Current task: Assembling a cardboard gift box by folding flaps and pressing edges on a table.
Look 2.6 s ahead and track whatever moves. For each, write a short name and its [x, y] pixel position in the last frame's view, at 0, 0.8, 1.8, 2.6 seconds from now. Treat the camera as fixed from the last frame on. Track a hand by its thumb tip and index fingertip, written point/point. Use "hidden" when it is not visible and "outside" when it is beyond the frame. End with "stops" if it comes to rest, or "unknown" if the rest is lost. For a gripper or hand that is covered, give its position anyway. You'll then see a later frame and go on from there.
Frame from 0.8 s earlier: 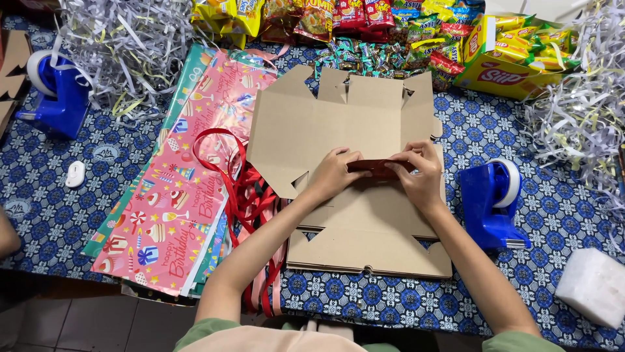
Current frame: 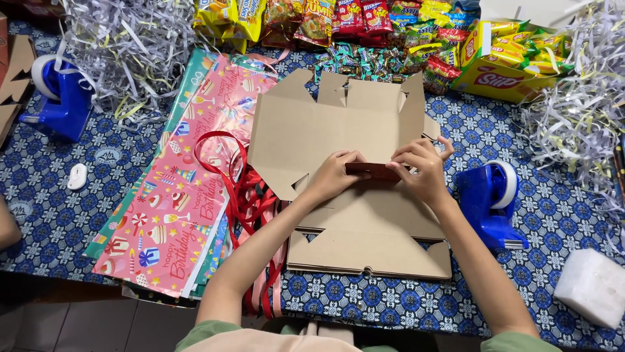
left hand: [369, 179]/[364, 168] [367, 178]/[372, 173] [281, 118]/[264, 115] [255, 115]/[253, 119]
right hand: [386, 162]/[391, 166] [428, 155]/[424, 125] [385, 161]/[390, 164] [387, 160]/[391, 164]

